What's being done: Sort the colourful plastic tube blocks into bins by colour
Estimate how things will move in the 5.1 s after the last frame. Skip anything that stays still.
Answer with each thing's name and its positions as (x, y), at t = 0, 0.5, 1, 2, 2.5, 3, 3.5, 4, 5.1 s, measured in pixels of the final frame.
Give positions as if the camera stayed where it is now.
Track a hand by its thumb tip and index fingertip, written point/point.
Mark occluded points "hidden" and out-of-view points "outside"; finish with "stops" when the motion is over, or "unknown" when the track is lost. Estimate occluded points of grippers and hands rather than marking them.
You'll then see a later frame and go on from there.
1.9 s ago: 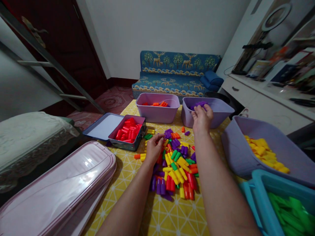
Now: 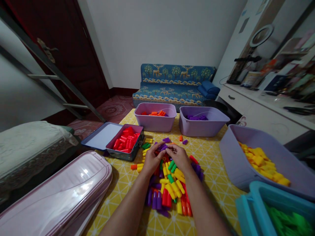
purple tube block: (163, 147) (163, 147) (178, 137) hidden hidden hidden hidden hidden hidden
orange tube block: hidden hidden (173, 147) (173, 147) (173, 146) (165, 148) (161, 146) (162, 108) hidden
left hand: (165, 151)/(165, 142) (165, 150)/(165, 142) (164, 149)/(165, 145) (164, 150)/(165, 146) (164, 149)/(165, 146) (165, 151)/(164, 145) (162, 147)/(160, 141) (158, 108)/(160, 104) (157, 145)/(154, 137)
right hand: (166, 149)/(165, 148) (166, 150)/(164, 147) (181, 136)/(181, 134) (177, 145)/(175, 139) (175, 149)/(176, 145) (168, 147)/(169, 145) (183, 142)/(185, 141) stops

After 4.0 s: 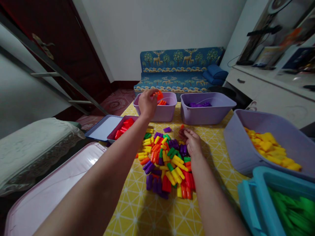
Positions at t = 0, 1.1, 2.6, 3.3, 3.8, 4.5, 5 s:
yellow tube block: (150, 131) hidden (165, 134) (223, 113) (252, 128) hidden hidden
left hand: (155, 97)/(158, 92) (158, 135)/(154, 127) (167, 137)/(164, 131) (164, 135)/(165, 134) (164, 136)/(165, 135) (165, 141)/(164, 138) (164, 137)/(166, 137)
right hand: (183, 130)/(184, 130) (183, 130)/(184, 131) (167, 136)/(167, 132) (221, 118)/(218, 121) (254, 132)/(241, 125) (175, 140)/(175, 136) (167, 143)/(166, 138)

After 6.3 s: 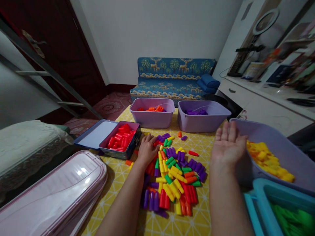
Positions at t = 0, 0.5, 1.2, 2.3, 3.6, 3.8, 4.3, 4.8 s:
yellow tube block: (149, 135) (149, 134) hidden (221, 128) hidden hidden hidden hidden
left hand: (159, 145)/(158, 137) (155, 143)/(156, 135) (154, 144)/(156, 135) (159, 141)/(161, 139) (158, 169)/(163, 147) (162, 164)/(166, 144) (157, 148)/(159, 145) (162, 148)/(159, 150)
right hand: (247, 135)/(236, 126) (171, 145)/(170, 141) (170, 147)/(167, 144) (221, 130)/(215, 131) (170, 160)/(170, 147) (164, 155)/(164, 143) (175, 146)/(169, 140) (172, 141)/(172, 141)

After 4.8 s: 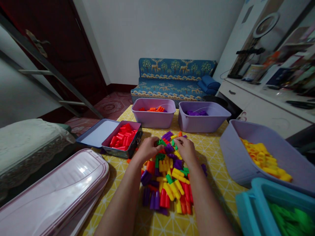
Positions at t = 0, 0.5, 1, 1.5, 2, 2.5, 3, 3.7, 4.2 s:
green tube block: (173, 143) (190, 128) (214, 131) outside hidden hidden hidden hidden hidden
green tube block: (161, 142) (161, 144) (161, 143) (162, 143) (167, 142) (169, 146) (304, 152) hidden hidden
left hand: (163, 147)/(160, 149) (164, 146)/(161, 149) (164, 146)/(160, 148) (165, 146)/(160, 149) (168, 144)/(165, 149) (167, 142)/(165, 148) (165, 143)/(165, 145) (164, 144)/(164, 144) (163, 145)/(163, 142)
right hand: (173, 141)/(172, 141) (188, 128)/(190, 125) (212, 131)/(214, 128) outside (168, 142)/(169, 137) (167, 147)/(165, 144) (292, 153)/(288, 156) (259, 144)/(246, 135) (167, 153)/(166, 142)

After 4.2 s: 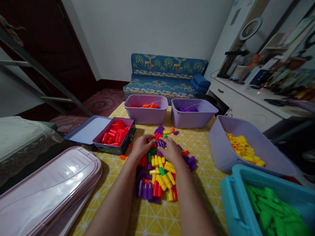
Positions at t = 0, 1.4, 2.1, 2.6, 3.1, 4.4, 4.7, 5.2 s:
yellow tube block: hidden hidden hidden hidden (158, 140) (152, 133) (156, 134) (194, 122)
left hand: (155, 140)/(156, 138) (156, 143)/(158, 140) (157, 143)/(159, 141) (154, 135)/(157, 135) (155, 139)/(158, 135) (151, 134)/(152, 131) (153, 135)/(155, 132) (155, 136)/(156, 133)
right hand: (159, 148)/(159, 138) (178, 136)/(177, 134) (173, 169)/(177, 147) (155, 144)/(157, 134) (160, 143)/(158, 134) (169, 134)/(168, 133) (164, 135)/(163, 132) (195, 125)/(194, 125)

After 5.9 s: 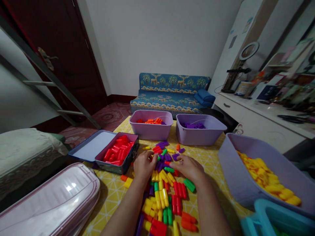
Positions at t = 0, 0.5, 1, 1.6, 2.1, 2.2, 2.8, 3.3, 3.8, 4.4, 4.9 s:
bunch of green tube blocks: hidden (163, 158) (167, 155) (172, 153) (175, 151) (171, 154) (164, 156) (254, 159) hidden hidden hidden
left hand: (157, 154)/(155, 155) (165, 160)/(163, 149) (159, 154)/(161, 153) (155, 151)/(155, 147) (155, 152)/(157, 147) (157, 153)/(159, 147) (160, 153)/(162, 148) (160, 153)/(161, 147) (161, 155)/(163, 152) (164, 165)/(164, 152) (161, 158)/(161, 148)
right hand: (171, 165)/(175, 160) (164, 161)/(162, 149) (164, 155)/(163, 149) (168, 153)/(167, 152) (170, 153)/(168, 150) (168, 156)/(166, 152) (158, 159)/(159, 155) (275, 164)/(272, 160) outside/(310, 151) (169, 162)/(167, 150) (167, 160)/(164, 150)

